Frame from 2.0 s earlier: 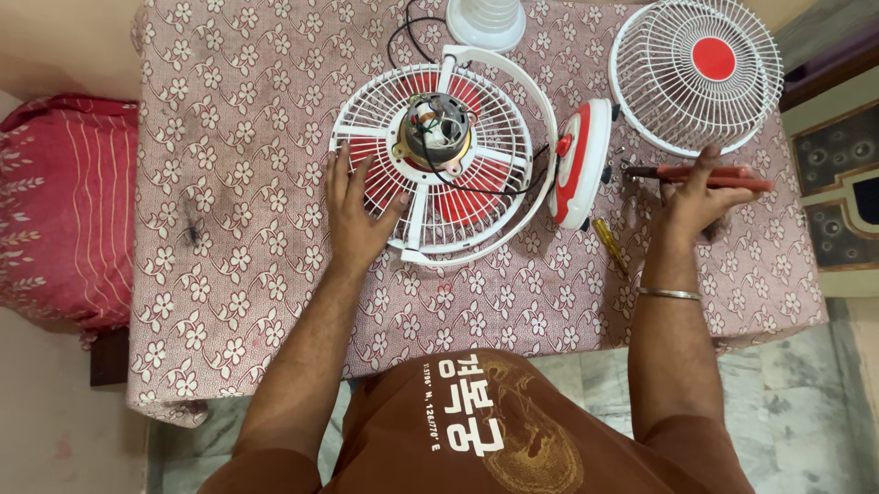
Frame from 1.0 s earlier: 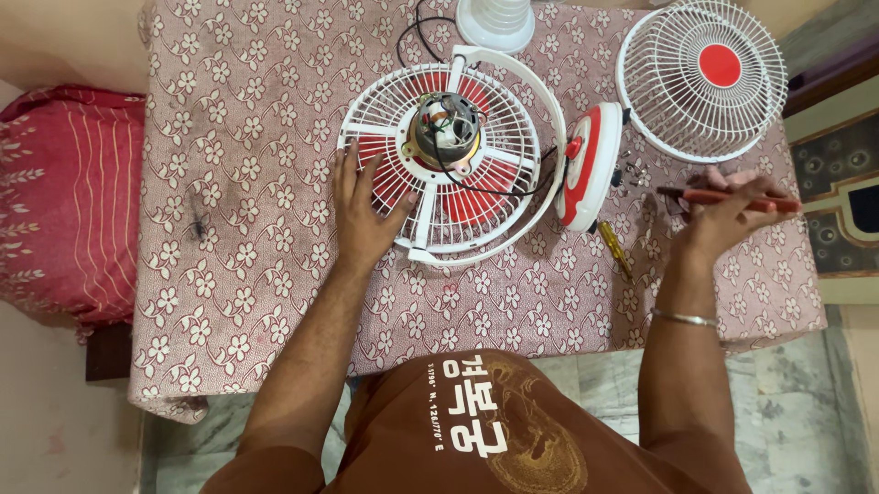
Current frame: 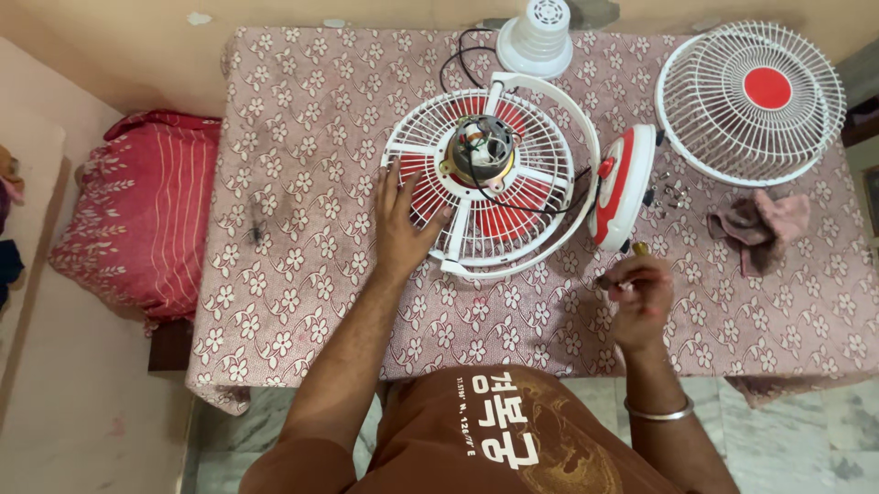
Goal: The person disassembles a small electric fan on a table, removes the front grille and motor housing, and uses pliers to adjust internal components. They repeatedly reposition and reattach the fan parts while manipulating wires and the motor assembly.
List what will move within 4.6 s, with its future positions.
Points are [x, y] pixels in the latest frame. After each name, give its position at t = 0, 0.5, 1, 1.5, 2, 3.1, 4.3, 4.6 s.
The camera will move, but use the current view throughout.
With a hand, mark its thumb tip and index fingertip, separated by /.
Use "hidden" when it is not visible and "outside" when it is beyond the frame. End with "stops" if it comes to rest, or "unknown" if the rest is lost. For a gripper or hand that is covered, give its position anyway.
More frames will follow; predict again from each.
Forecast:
red-handled pliers: [629, 280] [562, 304] [567, 302] stops
left hand: [451, 211]/[417, 171] [464, 207]/[421, 134] [495, 178]/[462, 80] [496, 165]/[451, 81] [497, 157]/[445, 83] [502, 178]/[452, 103] [498, 167]/[447, 93] [500, 176]/[446, 103]
right hand: [636, 282]/[626, 265] [522, 341]/[524, 286] [512, 339]/[527, 291] [513, 343]/[526, 297] stops

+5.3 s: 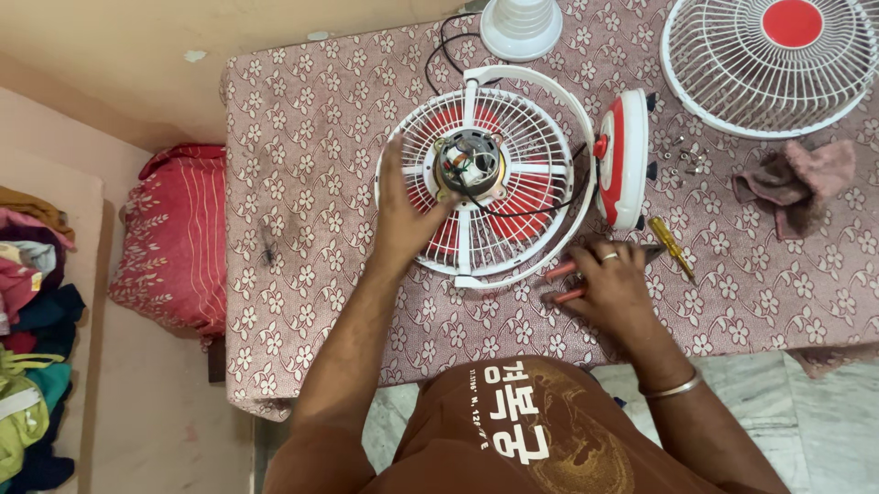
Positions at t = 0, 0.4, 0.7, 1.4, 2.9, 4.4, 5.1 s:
white and red electric fan: [490, 177] [490, 177] [490, 180] [515, 126] [545, 133] [533, 140] [534, 143]
left hand: [458, 200]/[393, 139] [395, 201]/[348, 184] [378, 199]/[352, 189] [449, 209]/[429, 148] [450, 157]/[445, 133] [457, 181]/[428, 145] [447, 184]/[426, 147]
right hand: [545, 305]/[569, 251] [550, 254]/[567, 242] [558, 231]/[583, 228] [633, 106]/[603, 114] [483, 195]/[520, 149] [501, 162]/[478, 152] [498, 163]/[465, 151]

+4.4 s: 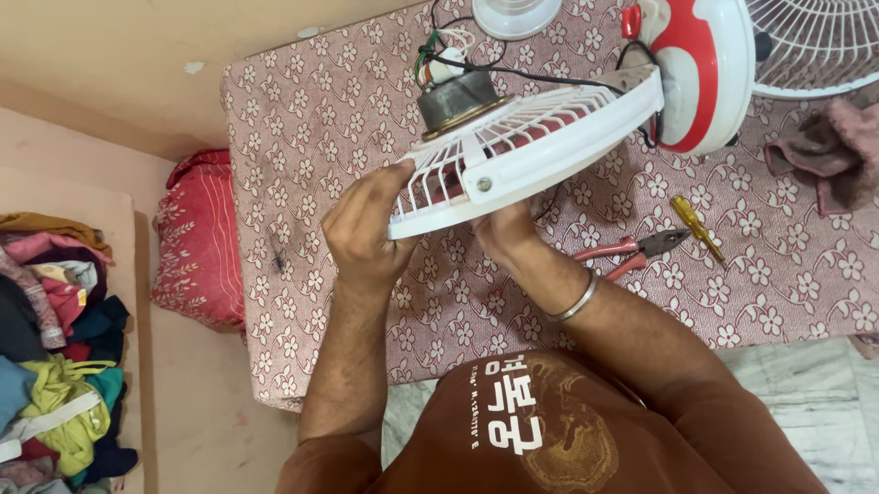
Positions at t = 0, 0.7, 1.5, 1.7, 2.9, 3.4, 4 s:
left hand: [432, 201]/[405, 161] [422, 204]/[404, 162] [427, 193]/[405, 155] [430, 195]/[405, 155] [423, 151]/[408, 143] [420, 160]/[409, 152] [420, 162]/[406, 152]
right hand: [495, 162]/[472, 152] [489, 166]/[457, 154] [494, 162]/[467, 150] [495, 162]/[469, 147] [487, 145]/[477, 142] [485, 137]/[459, 136] [477, 163]/[465, 142]

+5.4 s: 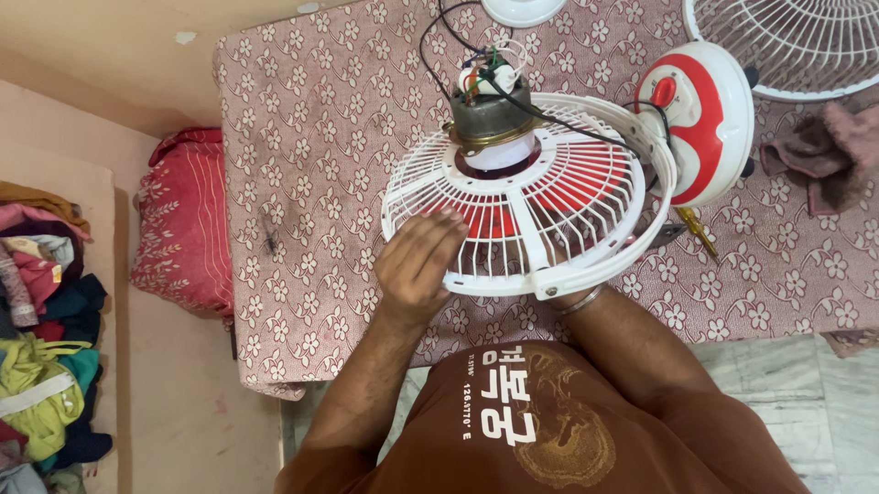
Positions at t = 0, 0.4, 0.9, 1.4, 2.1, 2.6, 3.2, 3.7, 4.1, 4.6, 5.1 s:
white and red electric fan: [525, 181] [522, 180] [519, 179] [519, 178] [521, 181] [522, 180] [518, 180] [519, 182] [515, 179] [537, 160] [579, 65]
left hand: [457, 228]/[463, 223] [455, 228]/[459, 224] [452, 229]/[458, 224] [482, 255]/[457, 221] [497, 272]/[462, 220] [496, 273]/[463, 221] [491, 282]/[462, 225] [490, 294]/[464, 235] [493, 283]/[460, 228] [497, 216]/[471, 163] [495, 77]/[474, 21]
right hand: [567, 181]/[566, 148] [566, 179]/[568, 145] [567, 178]/[569, 145] [564, 183]/[569, 150] [559, 183]/[566, 148] [548, 188]/[556, 150] [557, 186]/[568, 149] [557, 187]/[571, 151] [555, 186]/[569, 150] [505, 178]/[506, 141] [579, 143]/[599, 120]

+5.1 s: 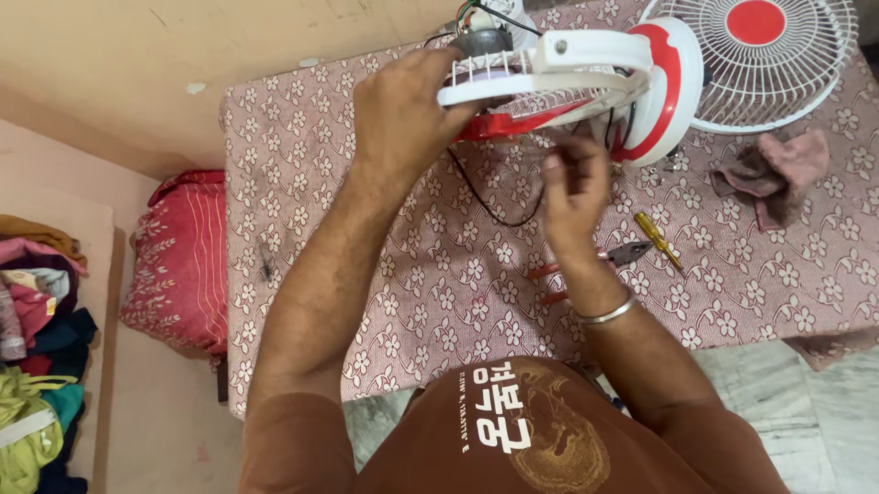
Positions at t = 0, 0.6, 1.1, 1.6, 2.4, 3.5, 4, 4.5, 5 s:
white and red electric fan: [543, 85] [514, 98] [497, 110] [489, 117] [487, 128] [509, 111] stops
left hand: [477, 96]/[459, 51] [476, 68]/[441, 67] [457, 64]/[451, 24] [457, 63]/[451, 23] [470, 68]/[453, 30] [480, 114]/[467, 59] [483, 116]/[470, 60] [484, 112]/[468, 59] [481, 108]/[467, 59]
right hand: [549, 156]/[564, 138] [565, 23]/outside outside outside unknown

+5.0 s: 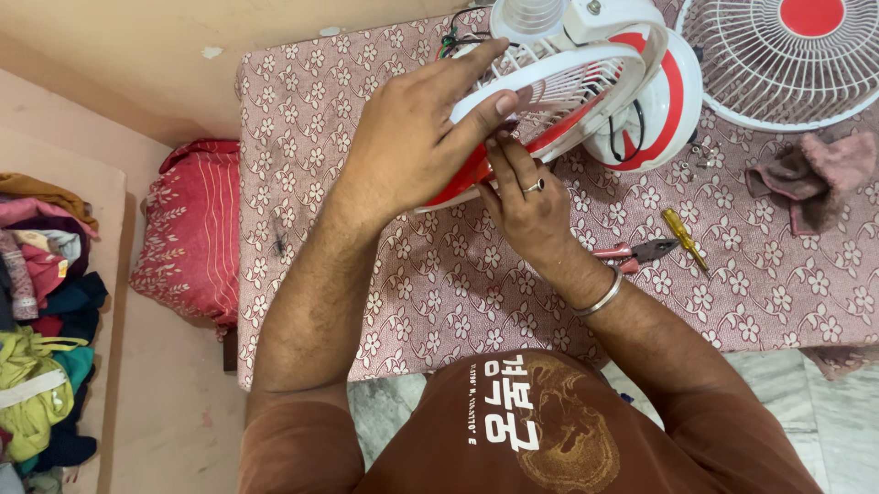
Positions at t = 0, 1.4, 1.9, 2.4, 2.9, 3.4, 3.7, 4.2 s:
white and red electric fan: [540, 104] [539, 101] [545, 103] [547, 141] [541, 212] [543, 220] [540, 215] [545, 198]
left hand: [508, 102]/[495, 42] [509, 102]/[498, 42] [512, 119]/[499, 54] [505, 211]/[499, 133] [541, 318]/[522, 233] [539, 317]/[496, 236] [534, 308]/[490, 228] [534, 263]/[487, 185]
right hand: [478, 183]/[493, 140] [480, 164]/[487, 121] [481, 182]/[506, 146] [590, 239]/[599, 224] [519, 266]/[516, 240] [522, 260]/[519, 236] [522, 248]/[519, 226] [520, 207]/[515, 185]

